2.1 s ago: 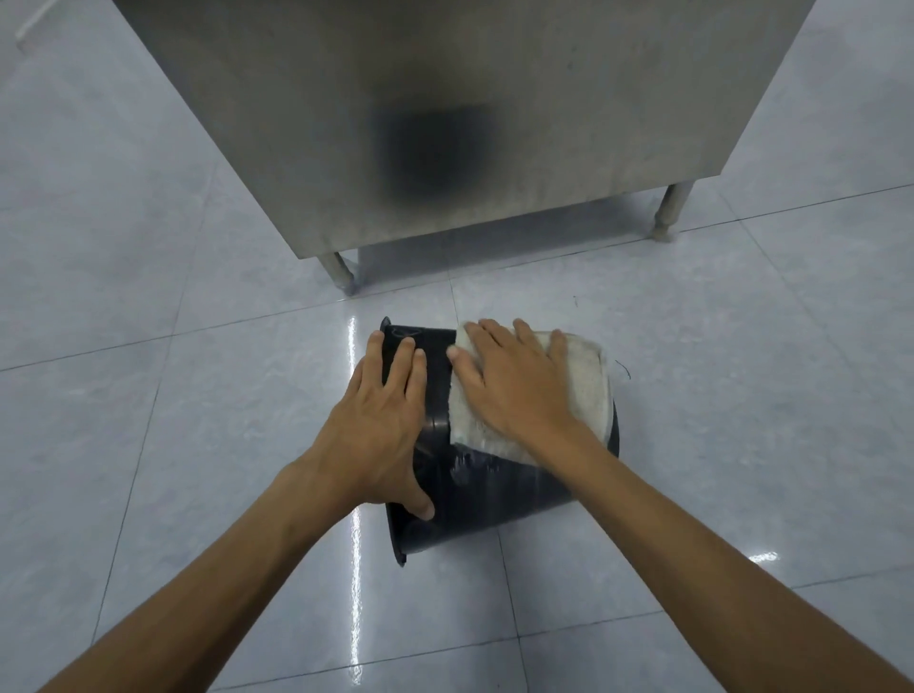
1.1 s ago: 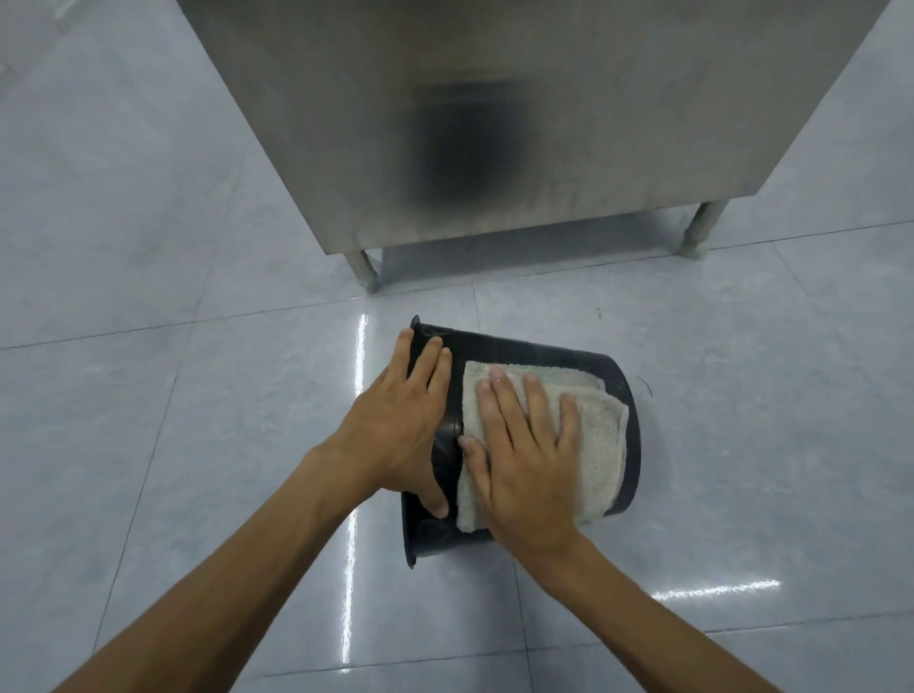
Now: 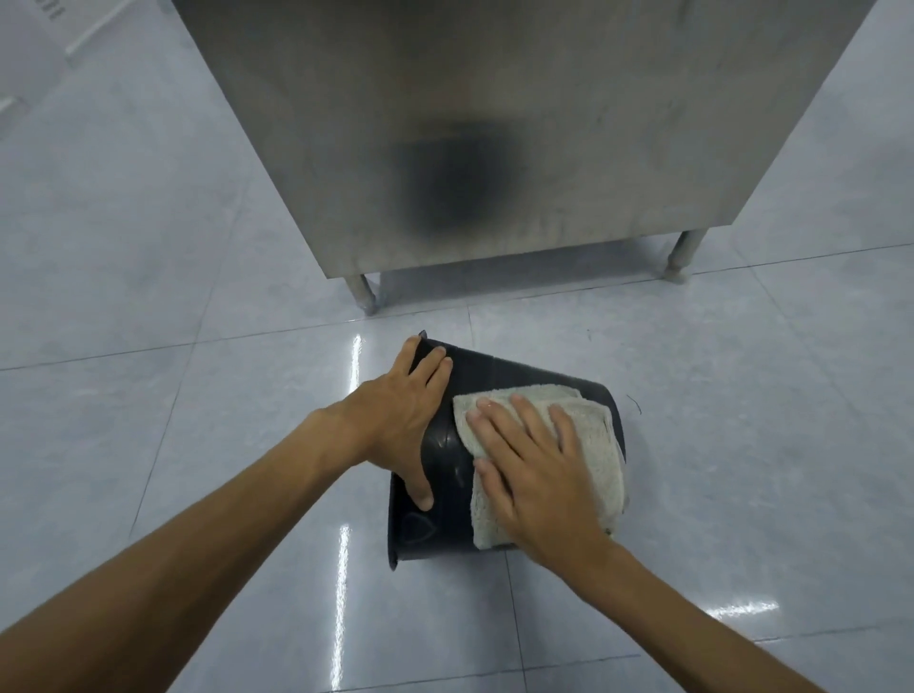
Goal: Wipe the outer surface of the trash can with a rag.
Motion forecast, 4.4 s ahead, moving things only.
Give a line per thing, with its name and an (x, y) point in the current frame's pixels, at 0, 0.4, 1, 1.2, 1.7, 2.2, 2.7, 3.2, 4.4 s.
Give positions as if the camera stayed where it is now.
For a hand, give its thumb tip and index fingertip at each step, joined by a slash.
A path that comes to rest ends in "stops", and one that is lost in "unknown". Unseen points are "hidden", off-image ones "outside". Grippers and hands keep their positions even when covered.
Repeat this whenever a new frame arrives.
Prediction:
black plastic trash can: (503, 451) (507, 462) (507, 474) (505, 479) (505, 475) (505, 478) (504, 475) (506, 484) (504, 476)
light grey rag: (540, 462) (547, 415) (542, 410) (551, 447) (545, 497) (543, 427) (538, 482) (532, 428) (530, 439)
left hand: (436, 501)/(450, 356) (451, 504)/(455, 362) (464, 537)/(442, 374) (450, 538)/(445, 372) (449, 527)/(453, 372) (454, 530)/(448, 370) (455, 527)/(448, 372) (462, 519)/(435, 390) (461, 537)/(431, 375)
right hand: (484, 453)/(476, 411) (497, 353)/(487, 374) (491, 362)/(494, 396) (497, 415)/(502, 381) (469, 495)/(500, 435) (481, 383)/(491, 382) (462, 465)/(496, 420) (471, 390)/(479, 391) (466, 420)/(460, 379)

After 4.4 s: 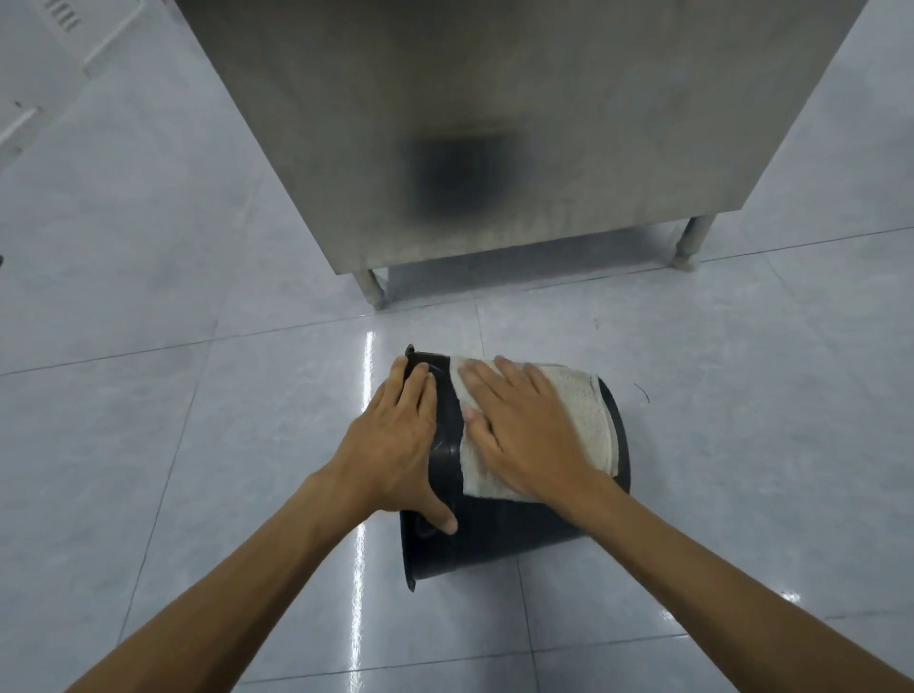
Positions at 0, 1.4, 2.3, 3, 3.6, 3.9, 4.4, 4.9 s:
light grey rag: (534, 426) (526, 416) (514, 418) (517, 404) (557, 387) (559, 471) (549, 423) (522, 379)
left hand: (467, 521)/(437, 365) (463, 525)/(427, 371) (469, 530)/(430, 367) (468, 517)/(426, 363) (461, 511)/(429, 361) (430, 499)/(444, 350) (437, 520)/(445, 364) (461, 534)/(440, 376)
right hand: (471, 408)/(466, 369) (456, 389)/(449, 362) (437, 376)/(429, 365) (451, 378)/(438, 357) (497, 346)/(504, 378) (495, 468)/(504, 414) (497, 368)/(502, 399) (485, 346)/(501, 374)

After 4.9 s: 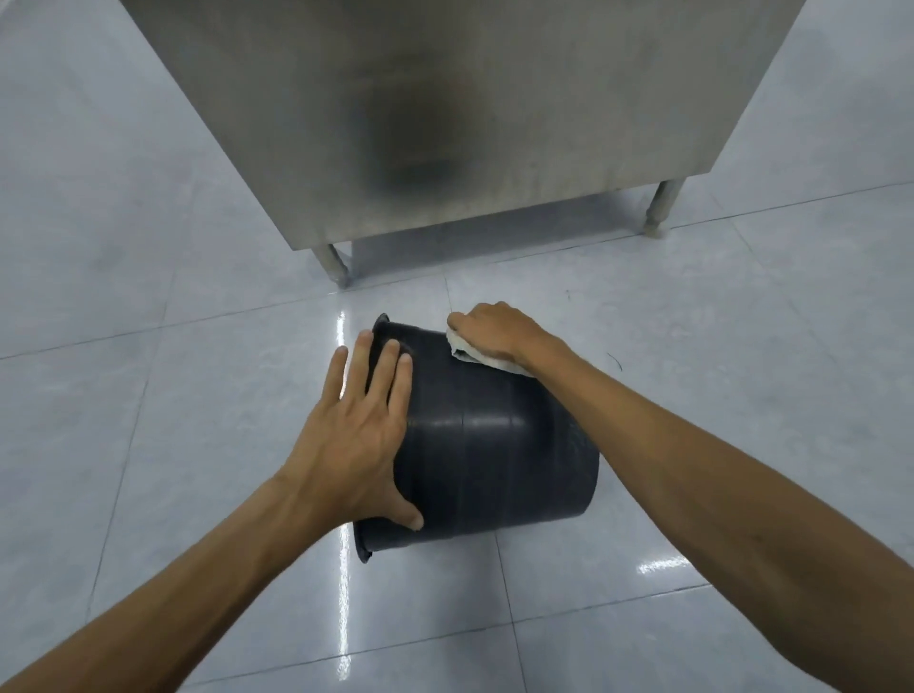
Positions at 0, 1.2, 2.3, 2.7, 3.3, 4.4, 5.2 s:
black plastic trash can: (476, 436) (474, 423) (472, 425) (474, 430) (468, 426) (467, 406) (466, 405)
light grey rag: (494, 353) (515, 394) (515, 425) (516, 376) (516, 410) (493, 352) (508, 368)
left hand: (435, 516)/(407, 353) (444, 480)/(409, 326) (434, 487)/(411, 331) (439, 501)/(407, 344) (431, 489)/(406, 333) (432, 464)/(399, 320) (430, 459)/(399, 317)
right hand: (455, 320)/(473, 349) (442, 385)/(473, 342) (440, 459)/(465, 389) (451, 362)/(465, 326) (467, 406)/(468, 367) (429, 335)/(436, 311) (455, 370)/(457, 333)

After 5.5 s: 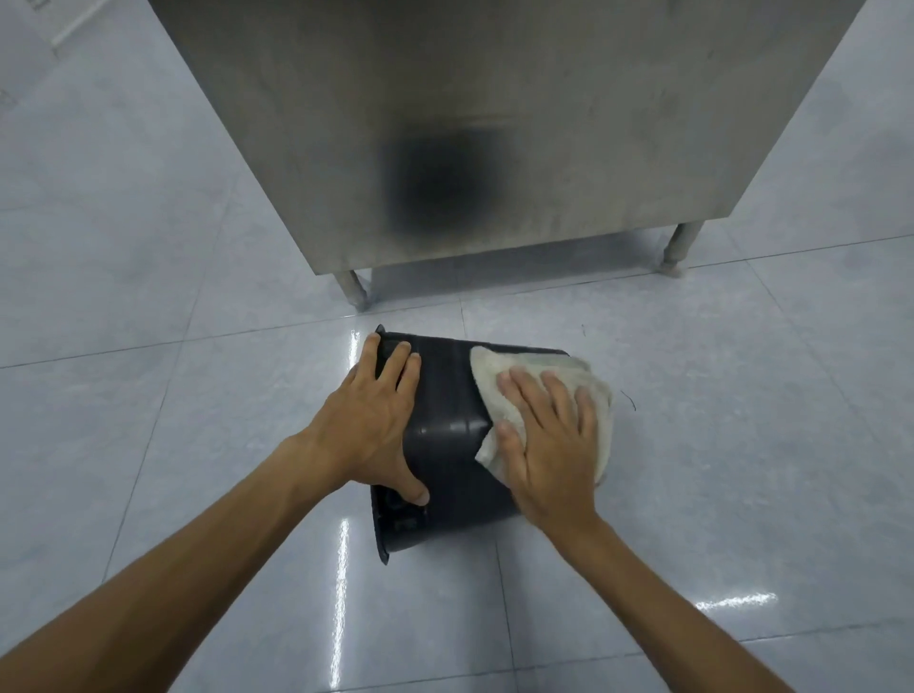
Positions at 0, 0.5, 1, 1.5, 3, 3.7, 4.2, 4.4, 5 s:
black plastic trash can: (477, 439) (474, 445) (477, 445) (485, 454) (481, 440) (477, 444) (467, 464) (464, 461) (467, 450)
light grey rag: (543, 416) (522, 423) (543, 463) (537, 380) (525, 403) (495, 361) (476, 370) (490, 379) (500, 421)
left hand: (437, 493)/(418, 349) (439, 502)/(414, 356) (440, 504)/(415, 359) (447, 522)/(419, 373) (440, 493)/(416, 346) (446, 505)/(423, 362) (430, 530)/(394, 379) (411, 526)/(404, 363) (406, 506)/(411, 355)
right hand: (502, 415)/(505, 376) (486, 420)/(482, 384) (500, 494)/(506, 445) (482, 330)/(495, 359) (477, 406)/(477, 366) (440, 313)/(464, 331) (424, 334)/(452, 358) (433, 355)/(450, 368) (442, 423)/(454, 380)

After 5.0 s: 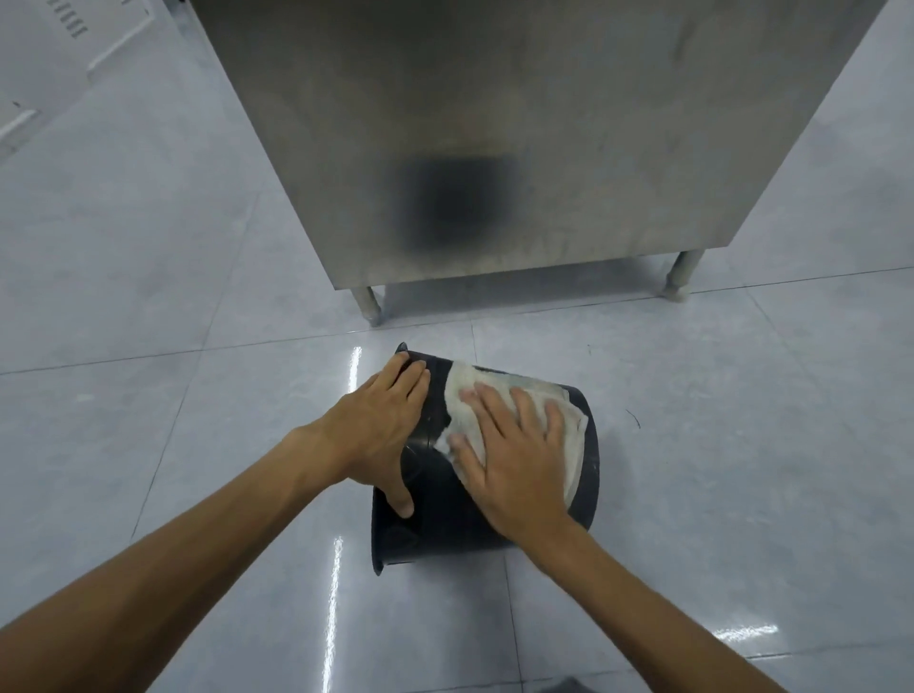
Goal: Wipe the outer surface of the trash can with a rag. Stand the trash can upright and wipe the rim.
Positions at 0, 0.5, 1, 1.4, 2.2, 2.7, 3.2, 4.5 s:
black plastic trash can: (483, 457) (492, 485) (492, 482) (493, 484) (489, 494) (488, 489) (495, 489) (465, 424)
light grey rag: (514, 430) (505, 392) (519, 528) (503, 449) (451, 380) (494, 408) (510, 429) (621, 406)
left hand: (424, 509)/(431, 366) (442, 529)/(429, 388) (441, 530)/(427, 391) (442, 532)/(429, 394) (448, 549)/(425, 403) (442, 542)/(423, 392) (486, 471)/(417, 370) (514, 510)/(541, 475)
right hand: (460, 430)/(471, 391) (461, 352)/(480, 382) (484, 524)/(472, 490) (462, 426)/(462, 385) (434, 369)/(453, 378) (445, 416)/(457, 385) (468, 398)/(478, 386) (583, 331)/(596, 348)

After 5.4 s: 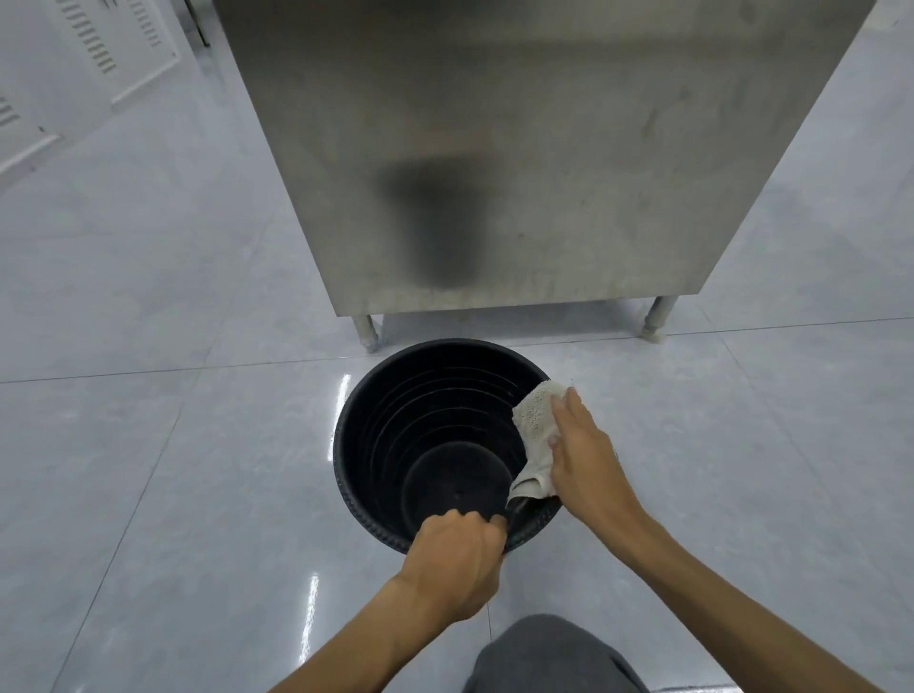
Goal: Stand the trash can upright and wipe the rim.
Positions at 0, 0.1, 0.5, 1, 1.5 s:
left hand: (499, 535)/(491, 530) (493, 533)/(488, 530) (518, 541)/(491, 527) (502, 527)/(466, 469) (436, 459)/(398, 402)
right hand: (561, 440)/(556, 396) (572, 437)/(560, 393) (577, 434)/(567, 394) (530, 462)/(536, 403) (506, 449)/(540, 390)

